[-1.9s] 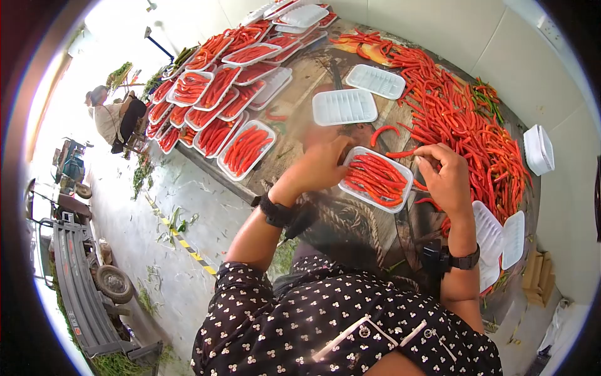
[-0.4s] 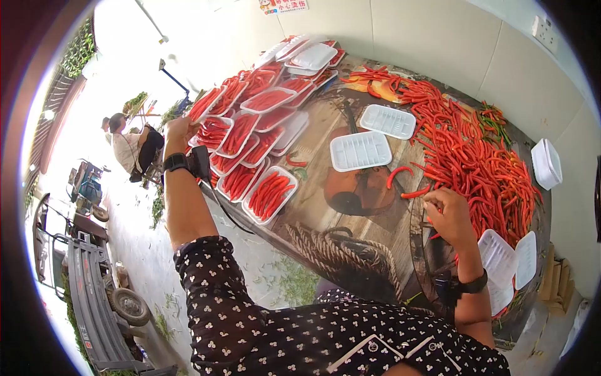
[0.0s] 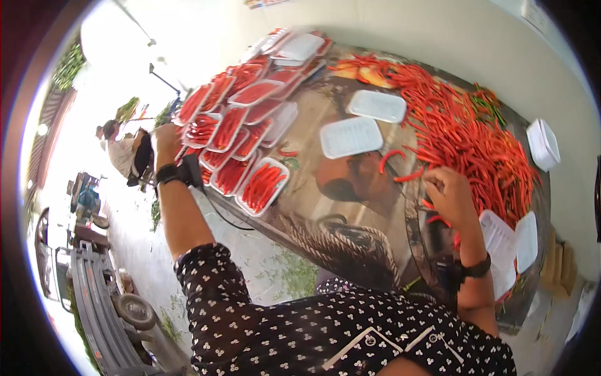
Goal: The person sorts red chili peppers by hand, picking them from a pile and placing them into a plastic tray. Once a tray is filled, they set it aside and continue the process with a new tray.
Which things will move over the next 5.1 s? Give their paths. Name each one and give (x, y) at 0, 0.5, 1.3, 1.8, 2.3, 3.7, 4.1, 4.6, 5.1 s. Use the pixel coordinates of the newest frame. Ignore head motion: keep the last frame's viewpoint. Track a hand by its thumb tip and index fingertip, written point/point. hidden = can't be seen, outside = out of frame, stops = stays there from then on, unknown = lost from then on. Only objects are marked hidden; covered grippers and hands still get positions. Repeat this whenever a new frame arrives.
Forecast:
white plastic tray: (350, 137) (356, 139) (364, 185) (367, 193) (367, 194) (391, 193) stops
white plastic tray: (499, 247) (499, 247) (499, 247) (499, 247) (483, 263) (522, 253) stops
red chili pepper: hidden hidden hidden hidden hidden hidden hidden (470, 162) (432, 170)
left hand: (175, 131)/(173, 127) (344, 153)/(345, 133) (360, 214)/(365, 204) (359, 222)/(364, 212) (357, 223)/(364, 214) (388, 207)/(391, 195) (416, 188)/(418, 179) (410, 189)/(413, 179) (421, 174)/(424, 165)
right hand: (427, 185)/(425, 179) (446, 211)/(450, 201) (478, 216)/(481, 210) (456, 224)/(463, 208) (498, 246)/(502, 228) (460, 178)/(463, 165) (474, 164)/(480, 157) (465, 171)/(470, 159) (430, 179)/(425, 178)

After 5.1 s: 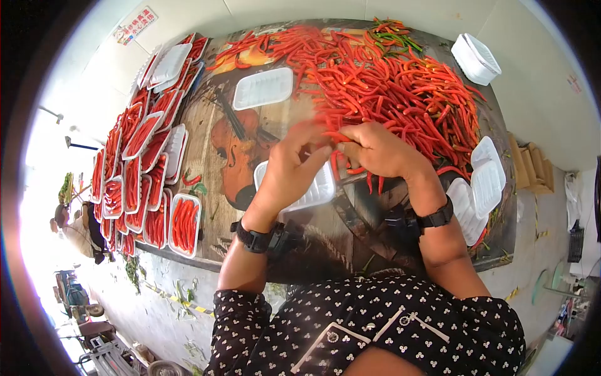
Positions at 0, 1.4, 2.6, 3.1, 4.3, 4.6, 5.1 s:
white plastic tray: (296, 184) (261, 170) (312, 191) stops
thin red chili pepper: (310, 150) (239, 163) (288, 179) (292, 182) (297, 177) stops
red chili pepper: (338, 137) (318, 154) (326, 151) (321, 163) (314, 172) (314, 173) (321, 173)
left hand: (325, 149)/(325, 137) (227, 173)/(227, 168) (278, 180)/(277, 173) (276, 185)/(275, 175) (289, 178)/(281, 174) (288, 176)/(282, 173) (288, 173)/(282, 164)
right hand: (338, 150)/(334, 149) (323, 166)/(314, 160) (325, 162)/(327, 154) (321, 167)/(315, 162) (327, 172)/(327, 165) (329, 171)/(331, 165) (351, 150)/(348, 143)

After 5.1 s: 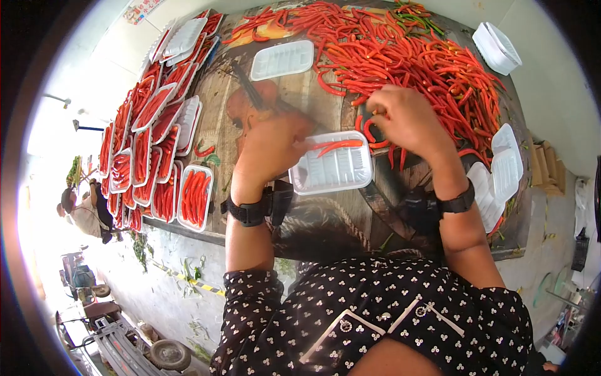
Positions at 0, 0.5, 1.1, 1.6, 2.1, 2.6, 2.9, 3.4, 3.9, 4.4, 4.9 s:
red chili pepper: hidden (382, 110) (366, 110) (335, 140) (316, 154) stops
left hand: (308, 143)/(301, 134) (307, 141)/(301, 129) (305, 135)/(303, 125) (331, 151)/(329, 139) (304, 164)/(301, 154) (308, 164)/(300, 158) (311, 166)/(301, 159) (316, 155)/(307, 148) (303, 115)/(294, 111) (285, 105)/(280, 105) (279, 101)/(277, 98)
right hand: (374, 122)/(371, 115) (392, 122)/(384, 112) (366, 118)/(366, 113) (339, 146)/(342, 148) (347, 134)/(344, 125) (363, 123)/(361, 114) (380, 115)/(377, 104) (380, 138)/(367, 123) (383, 123)/(375, 116) (352, 88)/(345, 59) (379, 98)/(369, 76)

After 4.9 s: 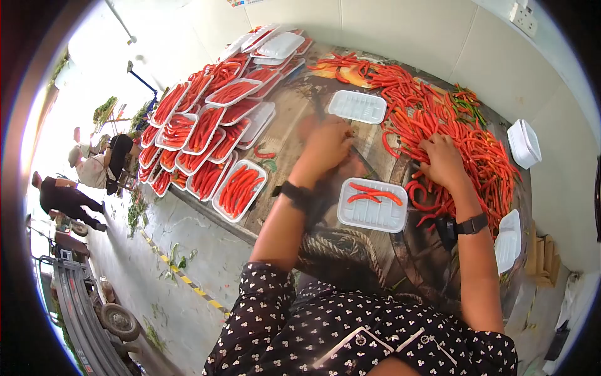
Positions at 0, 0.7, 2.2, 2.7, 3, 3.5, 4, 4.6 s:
white plastic tray: (373, 205) (373, 205) (311, 187) (360, 200) (366, 198) stops
white plastic tray: (357, 106) (320, 114) stops
thin red chili pepper: (362, 188) (362, 188) (292, 176) (348, 185) (355, 183) stops
red chili pepper: (386, 195) (386, 195) (320, 173) (372, 190) (380, 193) stops
red chili pepper: (363, 196) (363, 196) (296, 185) (351, 194) (355, 191) stops
left hand: (350, 141)/(348, 137) (331, 143)/(329, 138) (282, 176)/(286, 175) (337, 180)/(341, 175) (348, 177)/(354, 173) (354, 167)/(356, 166) (369, 143)/(364, 148) (370, 155)/(367, 158)
right hand: (424, 167)/(422, 147) (428, 200)/(426, 173) (388, 245)/(381, 237) (422, 209)/(416, 196) (420, 196)/(413, 182) (436, 165)/(436, 160) (417, 138)/(422, 133) (435, 141)/(431, 132)

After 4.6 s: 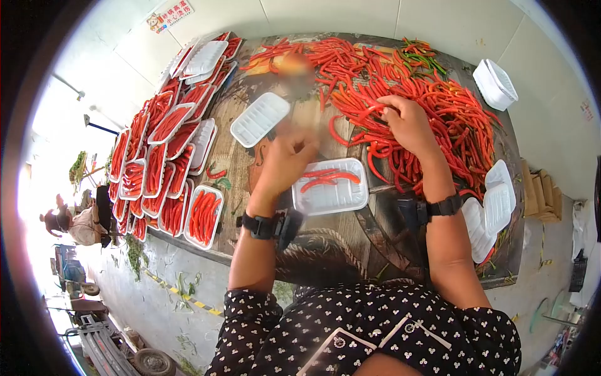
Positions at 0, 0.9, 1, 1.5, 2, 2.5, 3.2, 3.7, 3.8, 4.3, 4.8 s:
long red chili pepper: (376, 110) (350, 146) (341, 163) (338, 175) (338, 176) (340, 176) (338, 175) (335, 175) (335, 175) (339, 171) (339, 171)
curved red chili pepper: hidden (385, 135) (372, 127) (372, 148) (378, 145) (377, 148) (366, 168) (357, 179) (357, 180) (350, 181) (352, 176)
left hand: (315, 145)/(314, 148) (309, 161)/(308, 158) (310, 171)/(308, 168) (311, 188)/(313, 184) (308, 187)/(312, 181) (307, 185)/(308, 179) (306, 189)/(306, 183) (309, 192)/(306, 185) stops
right hand: (386, 108)/(380, 99) (392, 125)/(376, 116) (394, 126)/(375, 115) (388, 166)/(364, 142) (390, 169)/(369, 153) (384, 173)/(368, 153) (362, 191)/(369, 178) (362, 193)/(361, 179) (363, 193)/(362, 180) (365, 185)/(365, 179) (363, 182)/(364, 173)

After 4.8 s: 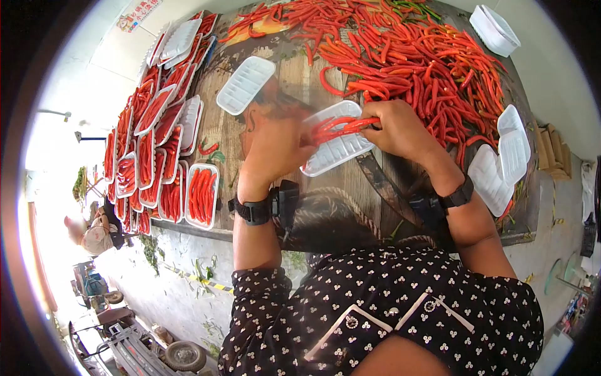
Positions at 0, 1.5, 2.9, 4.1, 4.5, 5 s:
curved red chili pepper: (351, 128) (346, 137) (330, 146) stops
left hand: (311, 151)/(305, 143) (328, 148)/(323, 136) (302, 155)/(297, 148) (311, 154)/(303, 147) (316, 156)/(307, 149) (313, 147)/(303, 143)
right hand: (364, 132)/(364, 123) (345, 144)/(340, 132) (359, 141)/(361, 137) (353, 139)/(356, 141) (351, 137)/(353, 136) (385, 86)/(384, 81)

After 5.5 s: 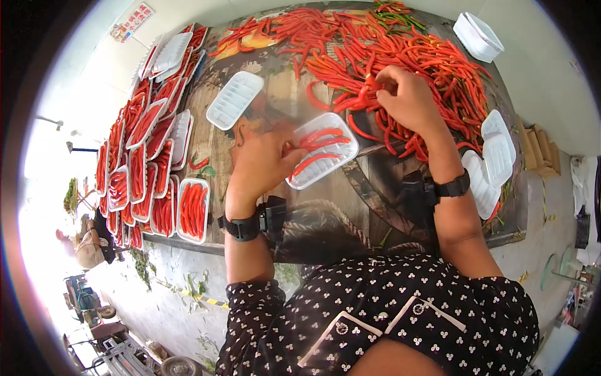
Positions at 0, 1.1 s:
red chili pepper: (370, 86) (329, 150)
left hand: (302, 155)/(294, 150) (313, 162)/(310, 152)
right hand: (378, 92)/(380, 82) (343, 150)/(337, 142)

